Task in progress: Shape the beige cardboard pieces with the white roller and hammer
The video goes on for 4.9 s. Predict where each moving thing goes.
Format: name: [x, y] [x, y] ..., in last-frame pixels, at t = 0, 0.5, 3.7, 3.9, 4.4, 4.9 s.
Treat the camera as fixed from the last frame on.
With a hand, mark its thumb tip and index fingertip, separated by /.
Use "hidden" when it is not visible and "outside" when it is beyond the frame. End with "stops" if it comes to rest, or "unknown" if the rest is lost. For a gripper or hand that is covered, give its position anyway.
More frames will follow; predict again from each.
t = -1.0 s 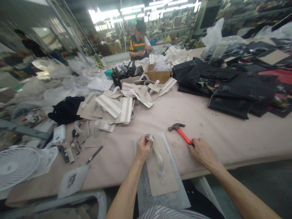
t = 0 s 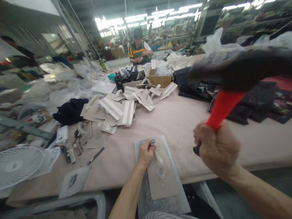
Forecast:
claw hammer with red and black handle: [220, 109] [187, 145] [191, 149] stops
white roller tool with metal tip: [153, 144] [153, 144] [107, 111] [123, 130] [130, 146] [149, 146]
beige cardboard piece with handle: hidden hidden [151, 111] [151, 112] [157, 169] [162, 177]
left hand: [154, 146]/[156, 143] [155, 146]/[156, 143] [112, 110]/[111, 109] [126, 127]/[124, 125] [136, 146]/[133, 143] [153, 147]/[151, 144]
right hand: [196, 130]/[196, 135] [185, 146]/[186, 147] [154, 103]/[154, 101] [150, 105]/[150, 102] [156, 163]/[156, 151] [170, 158]/[170, 150]

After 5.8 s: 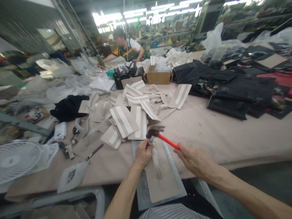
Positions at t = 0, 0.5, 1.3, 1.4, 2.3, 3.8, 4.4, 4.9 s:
claw hammer with red and black handle: [176, 147] [176, 151] [193, 146] [193, 146] [193, 146] hidden [185, 142] [191, 149]
white roller tool with metal tip: [151, 142] [151, 143] [151, 143] [145, 139] [149, 141] [152, 144] [152, 142] [139, 142]
left hand: [152, 145]/[154, 143] [153, 146]/[155, 142] [153, 144]/[152, 141] [150, 142]/[149, 140] [152, 141]/[151, 139] [153, 145]/[155, 142] [154, 146]/[154, 142] [143, 142]/[141, 140]
right hand: [177, 147]/[182, 153] [178, 150]/[182, 156] [154, 168]/[152, 167] [152, 166]/[151, 166] [154, 154]/[154, 151] unknown

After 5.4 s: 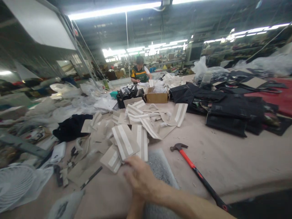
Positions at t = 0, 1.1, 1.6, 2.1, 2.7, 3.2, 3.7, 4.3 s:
claw hammer with red and black handle: [197, 172] [197, 172] [197, 172] [191, 166] [190, 173] [177, 143] [181, 153] [192, 170]
white roller tool with metal tip: hidden [136, 166] [146, 160] stops
beige cardboard piece with handle: hidden [163, 190] [161, 195] stops
left hand: [145, 165]/[146, 164] [140, 166]/[137, 164] [150, 160]/[148, 158] [150, 161]/[149, 158] [151, 163]/[151, 159] [151, 164]/[153, 161] [152, 165]/[153, 162] [151, 163]/[151, 160]
right hand: [134, 163]/[130, 156] [159, 176]/[156, 165] [156, 188]/[151, 178] [191, 166]/[193, 163] [184, 166]/[186, 168] [178, 150]/[183, 155] [180, 160]/[186, 165] [162, 184]/[151, 181]

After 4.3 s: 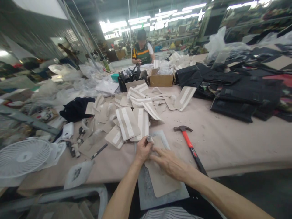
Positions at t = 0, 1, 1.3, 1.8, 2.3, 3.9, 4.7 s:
claw hammer with red and black handle: [192, 150] [192, 150] [190, 148] [183, 137] [214, 112] [190, 147] [190, 147]
white roller tool with metal tip: [149, 141] [149, 139] [150, 140] [152, 141] [153, 143] hidden [137, 145]
beige cardboard piece with handle: [152, 111] [152, 111] [152, 111] [152, 111] [152, 111] [152, 111] [162, 152]
left hand: [153, 142]/[153, 139] [153, 141]/[152, 139] [153, 142]/[152, 139] [154, 144]/[155, 141] [154, 145]/[156, 143] [146, 145]/[148, 143] [141, 144]/[139, 142]
right hand: [162, 159]/[152, 156] [162, 150]/[162, 146] [187, 148]/[190, 147] [179, 141]/[183, 147] [189, 130]/[191, 135] [137, 137]/[135, 130] [167, 160]/[167, 168]

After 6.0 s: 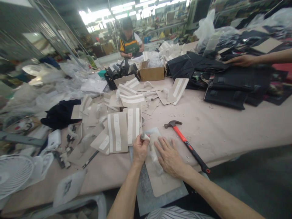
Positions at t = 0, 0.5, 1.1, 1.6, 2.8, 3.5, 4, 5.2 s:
claw hammer with red and black handle: [188, 144] [184, 140] [181, 136] [205, 109] [188, 141] [188, 141] [188, 141] [179, 127]
white roller tool with metal tip: [145, 137] [146, 137] [149, 139] [149, 139] [145, 136] [142, 137] [144, 138] [148, 143]
beige cardboard piece with handle: [161, 166] [161, 166] [161, 166] [161, 166] [158, 168] [163, 168] [160, 171] [162, 173]
left hand: [148, 138]/[147, 136] [149, 138]/[149, 136] [150, 142]/[152, 138] [150, 142]/[152, 138] [148, 135]/[147, 134] [146, 138]/[146, 136] [147, 140]/[147, 138] [149, 145]/[151, 144]
right hand: [158, 155]/[154, 143] [175, 145]/[175, 138] [176, 140]/[181, 146] [180, 138]/[184, 143] [155, 166]/[152, 160] [152, 150]/[153, 145] [151, 153]/[153, 148] [178, 134]/[185, 139]

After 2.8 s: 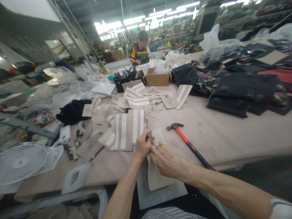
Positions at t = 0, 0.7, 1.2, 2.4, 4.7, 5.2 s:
claw hammer with red and black handle: [190, 144] [190, 144] [190, 144] [181, 126] [188, 140] [188, 140]
white roller tool with metal tip: [150, 135] [146, 136] [148, 138] [151, 142] hidden [143, 143]
left hand: [152, 134]/[151, 133] [150, 137]/[150, 135] [151, 139]/[151, 137] [152, 144]/[154, 143] [146, 144]/[146, 142] [146, 145]/[147, 143]
right hand: [157, 163]/[154, 157] [154, 149]/[156, 145] [154, 151]/[156, 147] [179, 132]/[186, 137] [129, 130]/[128, 132] [122, 124]/[125, 126]

